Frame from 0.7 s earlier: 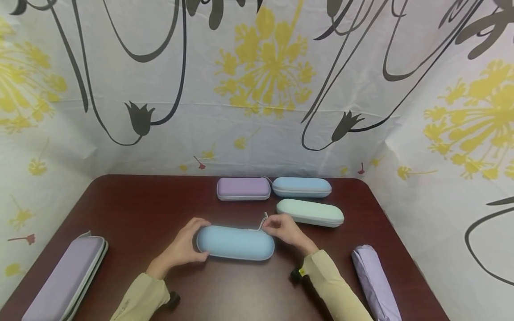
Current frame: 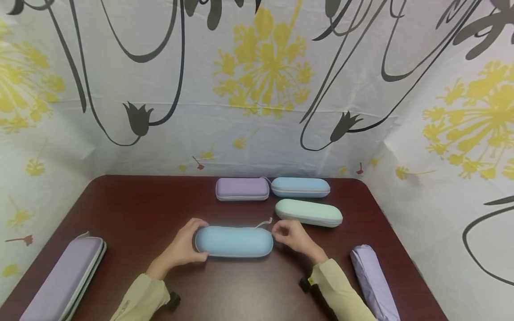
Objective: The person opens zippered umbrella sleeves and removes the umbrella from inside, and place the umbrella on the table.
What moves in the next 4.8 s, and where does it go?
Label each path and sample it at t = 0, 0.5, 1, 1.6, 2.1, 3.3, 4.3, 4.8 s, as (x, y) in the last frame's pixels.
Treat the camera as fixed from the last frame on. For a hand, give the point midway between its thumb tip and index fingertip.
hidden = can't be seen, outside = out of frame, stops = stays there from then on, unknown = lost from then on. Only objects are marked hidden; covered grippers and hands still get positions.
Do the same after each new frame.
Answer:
left hand: (213, 240) (213, 241) (214, 241) (214, 248) (216, 252) (226, 271) (234, 215) (242, 218)
right hand: (278, 235) (280, 238) (281, 244) (271, 244) (253, 254) (253, 259) (260, 265) (261, 263)

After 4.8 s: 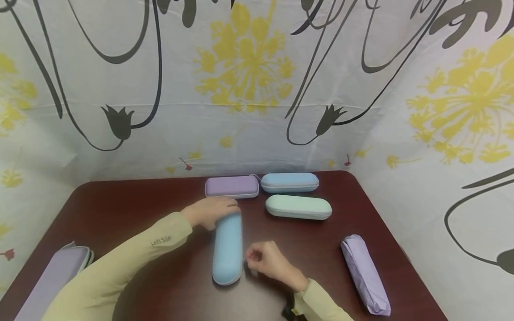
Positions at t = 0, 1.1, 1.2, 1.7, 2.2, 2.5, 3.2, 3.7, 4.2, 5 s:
light blue zippered umbrella case: (228, 246) (234, 248) (233, 248) (234, 247) (236, 243) (237, 242) (236, 244) (236, 243) (236, 243) (236, 238)
left hand: (232, 217) (220, 229) (219, 229) (219, 231) (217, 236) (216, 238) (216, 242) stops
right hand: (252, 261) (270, 257) (269, 256) (276, 258) (280, 255) (281, 255) (281, 256) (281, 256) (282, 256) (274, 252)

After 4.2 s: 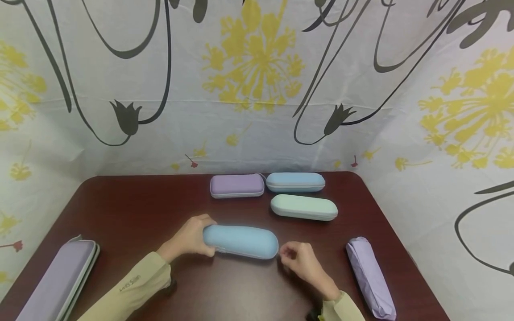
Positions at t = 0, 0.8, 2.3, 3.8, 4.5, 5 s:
light blue zippered umbrella case: (241, 242) (241, 237) (240, 240) (238, 249) (234, 250) (228, 249)
left hand: (222, 239) (222, 242) (225, 244) (231, 213) (240, 231) (223, 235)
right hand: (286, 256) (279, 252) (269, 234) (254, 278) (261, 254) (247, 246)

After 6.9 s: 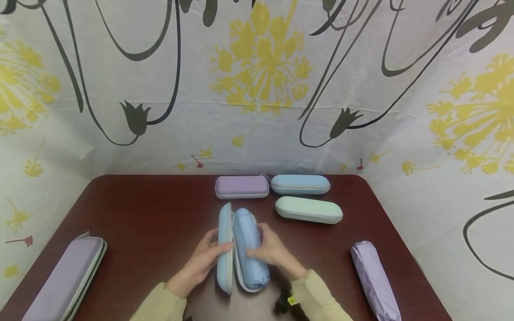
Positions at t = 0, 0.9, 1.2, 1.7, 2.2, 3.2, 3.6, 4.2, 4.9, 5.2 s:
light blue zippered umbrella case: (234, 250) (195, 261) (168, 262) (134, 262) (116, 264) (112, 264) (103, 266) stops
folded blue umbrella: (251, 250) (310, 266) (338, 275) (357, 277) (370, 280) stops
folded lavender umbrella: (375, 281) (375, 281) (375, 281) (389, 276) (402, 279) stops
left hand: (232, 236) (189, 245) (163, 247) (134, 247) (121, 250) (113, 252) (151, 236) (207, 199) (220, 183) (222, 183)
right hand: (256, 239) (316, 255) (343, 265) (362, 266) (373, 268) (361, 258) (315, 235) (279, 206) (269, 187) (266, 187)

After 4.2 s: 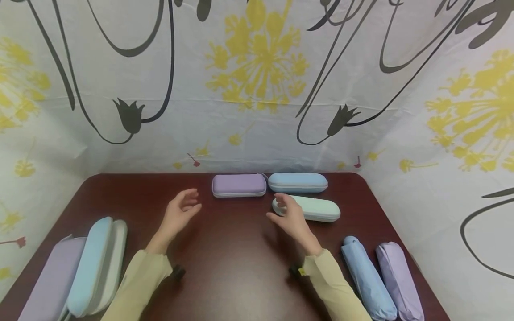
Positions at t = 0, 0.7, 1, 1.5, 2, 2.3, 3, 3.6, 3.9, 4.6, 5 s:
small purple zippered umbrella case: (239, 185) (239, 185) (238, 185) (236, 187) (229, 199) (228, 207) (228, 232) stops
left hand: (203, 198) (217, 182) (219, 182) (216, 185) (208, 197) (206, 205) (205, 230) (211, 233) stops
right hand: (276, 205) (266, 186) (264, 185) (263, 187) (257, 199) (256, 207) (262, 233) (264, 221) (257, 218) (260, 221) (262, 221)

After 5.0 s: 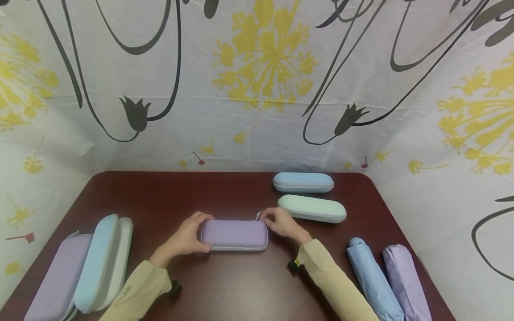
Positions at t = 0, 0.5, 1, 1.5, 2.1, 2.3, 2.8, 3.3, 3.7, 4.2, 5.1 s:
left hand: (217, 233) (217, 234) (216, 235) (213, 239) (218, 246) (222, 248) (227, 252) (234, 252) (239, 253) (233, 207) (232, 215)
right hand: (267, 220) (276, 231) (275, 236) (274, 235) (267, 237) (263, 240) (260, 243) (258, 250) (260, 258) (264, 258) (269, 254)

